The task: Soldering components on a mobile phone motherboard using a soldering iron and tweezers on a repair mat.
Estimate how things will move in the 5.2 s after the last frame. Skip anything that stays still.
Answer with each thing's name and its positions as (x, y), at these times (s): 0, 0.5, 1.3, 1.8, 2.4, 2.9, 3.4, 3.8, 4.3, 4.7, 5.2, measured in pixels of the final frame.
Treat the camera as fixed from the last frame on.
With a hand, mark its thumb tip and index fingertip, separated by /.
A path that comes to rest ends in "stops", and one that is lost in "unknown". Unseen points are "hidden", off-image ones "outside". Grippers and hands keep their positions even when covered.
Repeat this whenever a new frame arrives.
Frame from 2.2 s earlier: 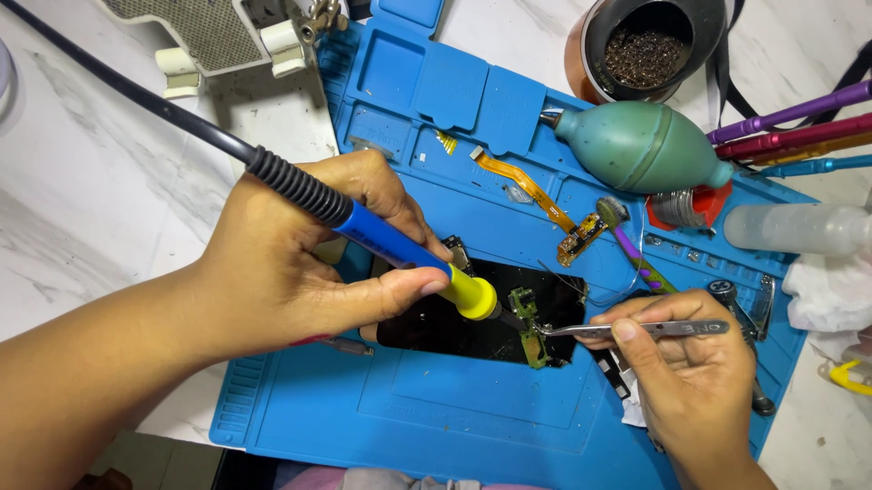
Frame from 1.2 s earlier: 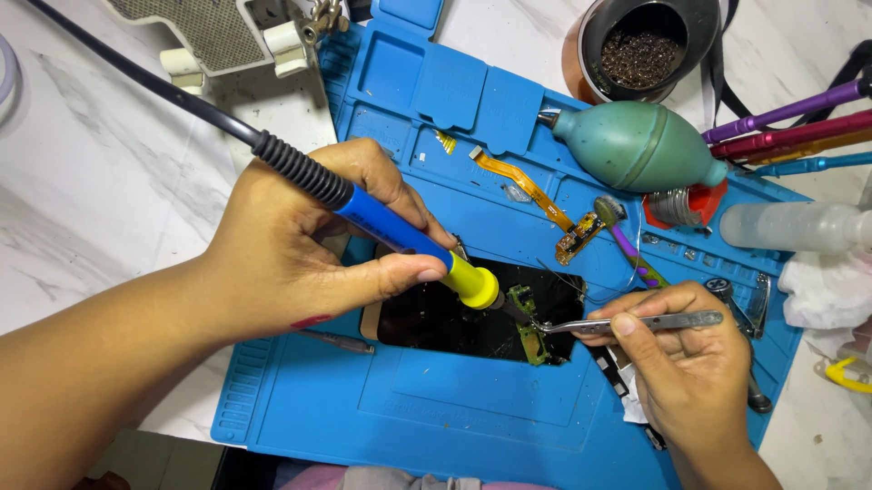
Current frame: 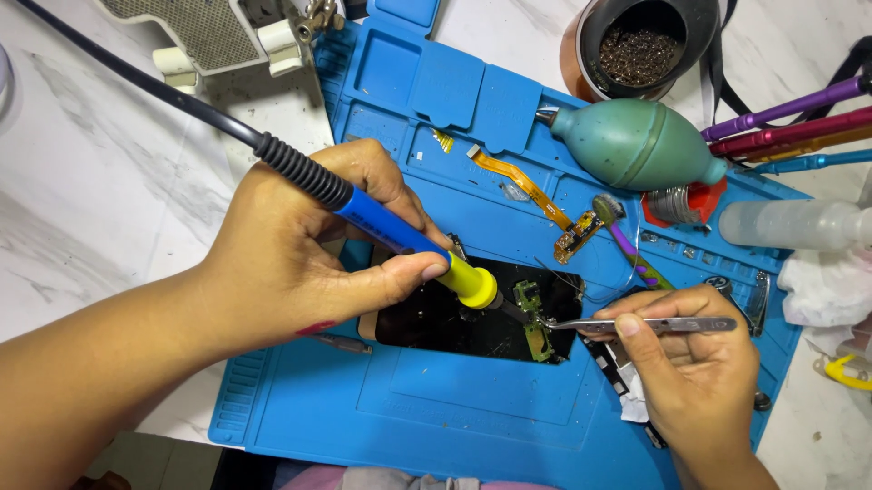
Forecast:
blue and yellow soldering iron: (387, 226) (388, 222) (386, 226) (387, 221) (384, 225) (384, 206) (391, 207) (395, 198) stops
curved metal tweezers: (640, 325) (641, 319) (647, 364) (657, 344) (641, 364) (647, 337) stops
left hand: (442, 271)/(410, 237) (441, 272)/(411, 230) (439, 270)/(408, 232) (443, 262)/(411, 230) (442, 268)/(411, 230) (439, 250)/(405, 213) (444, 254)/(416, 213) (444, 241)/(411, 205) stops
right hand: (623, 317)/(641, 321) (627, 312)/(642, 313) (623, 351)/(643, 350) (634, 331)/(656, 337) (617, 353)/(639, 354) (627, 325)/(642, 330) stops

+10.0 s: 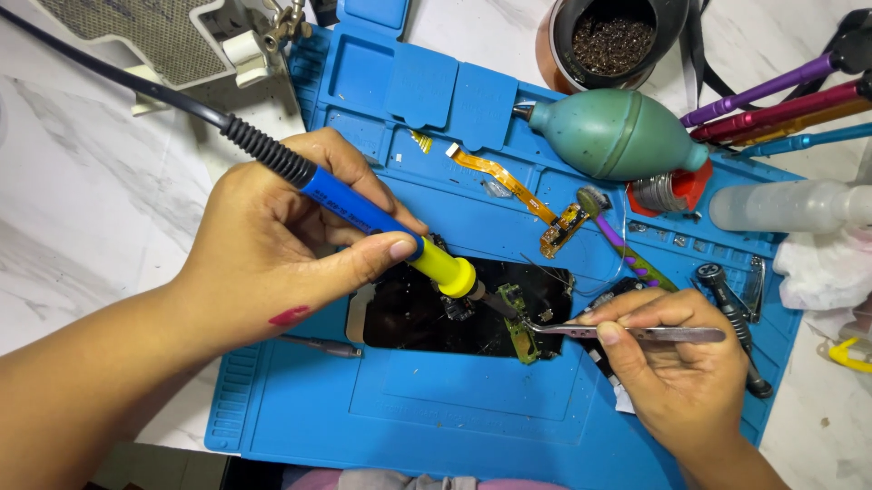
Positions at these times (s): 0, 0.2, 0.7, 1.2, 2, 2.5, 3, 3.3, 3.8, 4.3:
blue and yellow soldering iron: (358, 211) (360, 210) (358, 211) (363, 213) (360, 209) (363, 208) (366, 206) (364, 193) (362, 197) (364, 202)
left hand: (414, 249)/(388, 215) (416, 247)/(385, 217) (416, 252)/(385, 217) (418, 249)/(387, 220) (416, 244)/(385, 215) (415, 246)/(385, 217) (415, 246)/(385, 213) (412, 229)/(373, 195) (411, 236)/(377, 202) (415, 243)/(381, 210)

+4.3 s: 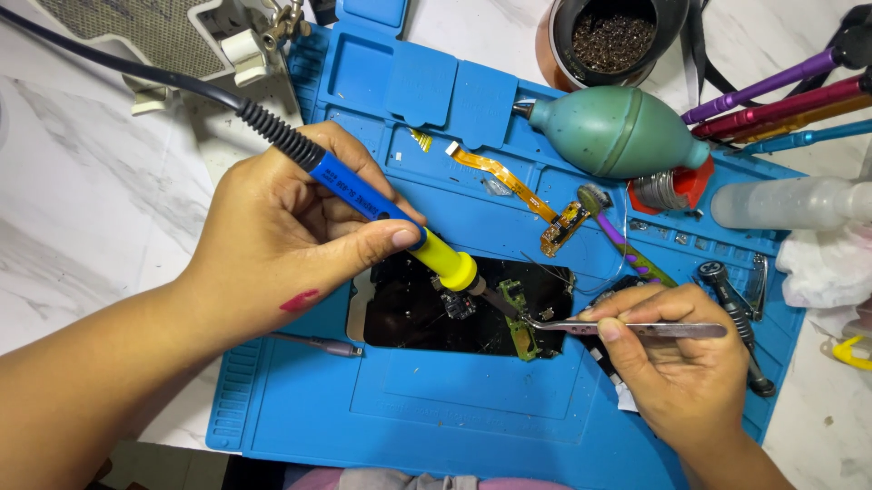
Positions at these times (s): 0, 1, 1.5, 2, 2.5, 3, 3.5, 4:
blue and yellow soldering iron: (364, 199) (361, 191) (367, 201) (361, 197) (365, 207) (371, 259) (384, 244) (387, 252)
curved metal tweezers: (628, 328) (628, 329) (627, 329) (627, 329) (629, 337) (616, 349) (602, 358) (606, 363)
left hand: (415, 241)/(381, 207) (412, 228)/(377, 199) (415, 241)/(381, 207) (411, 235)/(381, 206) (419, 239)/(388, 209) (409, 284)/(370, 256) (424, 264)/(386, 241) (424, 274)/(390, 247)
right hand: (608, 322)/(627, 324) (610, 323)/(626, 324) (607, 325)/(626, 323) (607, 324)/(625, 326) (605, 334)/(622, 332) (612, 360)/(638, 364) (613, 431)/(606, 406) (623, 407)/(652, 426)

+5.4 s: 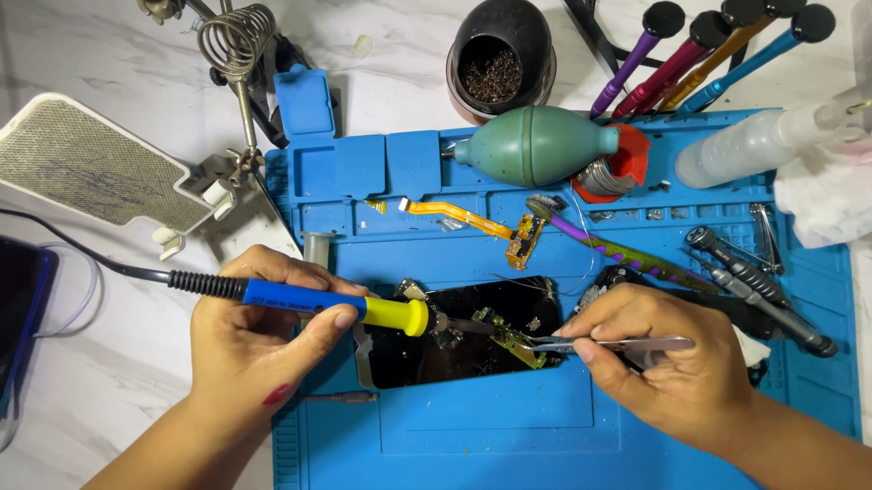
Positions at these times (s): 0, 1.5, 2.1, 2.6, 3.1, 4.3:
blue and yellow soldering iron: (312, 302) (312, 303) (296, 305) (302, 313) (304, 296) (287, 293)
curved metal tweezers: (609, 344) (606, 349) (645, 340) (602, 386) (597, 371) (550, 419)
small green circuit board: (508, 338) (503, 339) (503, 339) (503, 339) (494, 338) (470, 331)
left hand: (351, 312)/(319, 297) (351, 314)/(318, 299) (335, 317)/(303, 294) (341, 325)/(309, 301) (342, 309)/(315, 290) (325, 307)/(295, 283)
right hand: (582, 346)/(597, 347) (590, 354)/(597, 352) (609, 332)/(634, 336) (571, 379)/(589, 380) (566, 368)/(586, 370) (555, 434)/(565, 431)

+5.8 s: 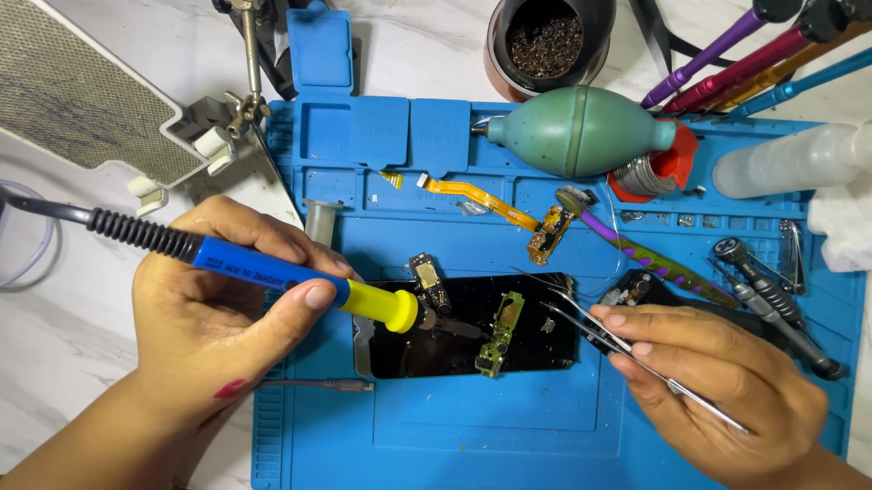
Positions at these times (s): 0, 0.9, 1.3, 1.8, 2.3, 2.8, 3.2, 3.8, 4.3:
blue and yellow soldering iron: (279, 274) (286, 255) (297, 247) (293, 247) (298, 228) (288, 223) (290, 225) (291, 219) (298, 221)
curved metal tweezers: (647, 365) (581, 397) (584, 390) stops
left hand: (330, 286)/(294, 264) (328, 267)/(294, 245) (340, 259)/(309, 243) (337, 257)/(306, 241) (337, 245)/(309, 234) (326, 238)/(298, 223) (331, 241)/(301, 225) (326, 237)/(297, 222) (334, 239)/(306, 224)
right hand: (616, 360)/(637, 347) (561, 403)/(569, 387) (567, 393)/(571, 383) (558, 390)/(565, 380) (557, 388)/(565, 377) stops

